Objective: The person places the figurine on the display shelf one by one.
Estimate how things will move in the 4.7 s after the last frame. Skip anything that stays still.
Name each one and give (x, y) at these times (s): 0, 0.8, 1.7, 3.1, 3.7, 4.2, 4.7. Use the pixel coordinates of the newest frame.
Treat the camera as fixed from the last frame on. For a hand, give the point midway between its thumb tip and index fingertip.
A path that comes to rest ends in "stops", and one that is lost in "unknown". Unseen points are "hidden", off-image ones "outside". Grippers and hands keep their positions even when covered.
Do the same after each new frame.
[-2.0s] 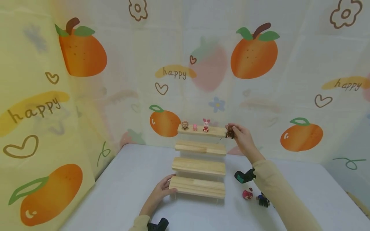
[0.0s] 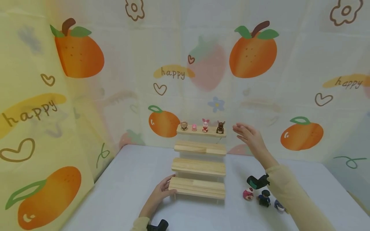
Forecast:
pink bear figurine: (248, 194) (248, 194) (248, 194) (246, 192) (244, 178) (243, 173) (240, 168)
right hand: (234, 125) (245, 150) (244, 181) (242, 189) (241, 175) (242, 168) (239, 164)

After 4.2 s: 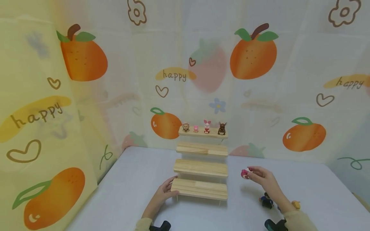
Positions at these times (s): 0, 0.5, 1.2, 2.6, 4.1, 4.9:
pink bear figurine: (245, 174) (242, 169) (234, 162) (190, 147) (184, 145) (184, 146)
right hand: (244, 170) (241, 165) (233, 158) (191, 144) (184, 142) (183, 142)

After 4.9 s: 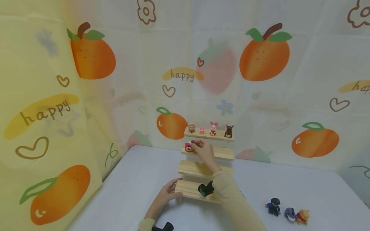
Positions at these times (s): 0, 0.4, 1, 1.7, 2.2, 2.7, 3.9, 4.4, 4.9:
right hand: (188, 143) (189, 142) (196, 142) (229, 150) (251, 159) (262, 176) (265, 198) (269, 199) (265, 196)

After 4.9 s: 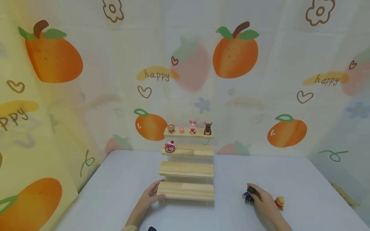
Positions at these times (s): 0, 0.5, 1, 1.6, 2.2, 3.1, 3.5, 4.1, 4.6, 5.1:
blue and black figurine with hat: (249, 195) (247, 191) (250, 189) (243, 179) (226, 171) (206, 158) (198, 152) (187, 151) (183, 146) (184, 145)
right hand: (245, 188) (246, 185) (249, 183) (240, 173) (224, 164) (204, 151) (195, 146) (183, 145) (179, 140) (180, 140)

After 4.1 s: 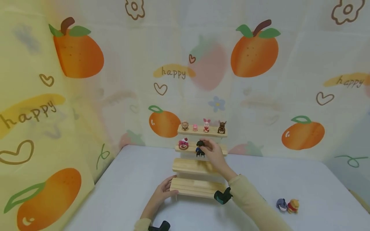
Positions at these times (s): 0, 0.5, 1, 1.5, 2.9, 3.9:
right hand: (197, 142) (193, 137) (194, 138) (206, 143) (261, 170) (276, 189)

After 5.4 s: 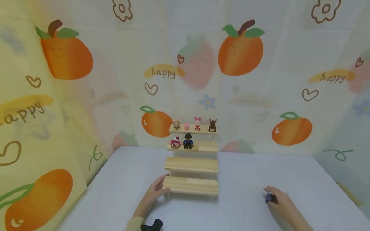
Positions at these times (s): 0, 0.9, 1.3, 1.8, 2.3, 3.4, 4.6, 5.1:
gray-blue donkey figurine: (269, 198) (262, 198) (256, 185) (244, 167) (239, 163) (228, 154) (217, 147) (212, 144)
right hand: (262, 196) (256, 196) (251, 183) (242, 167) (237, 162) (226, 153) (214, 146) (209, 142)

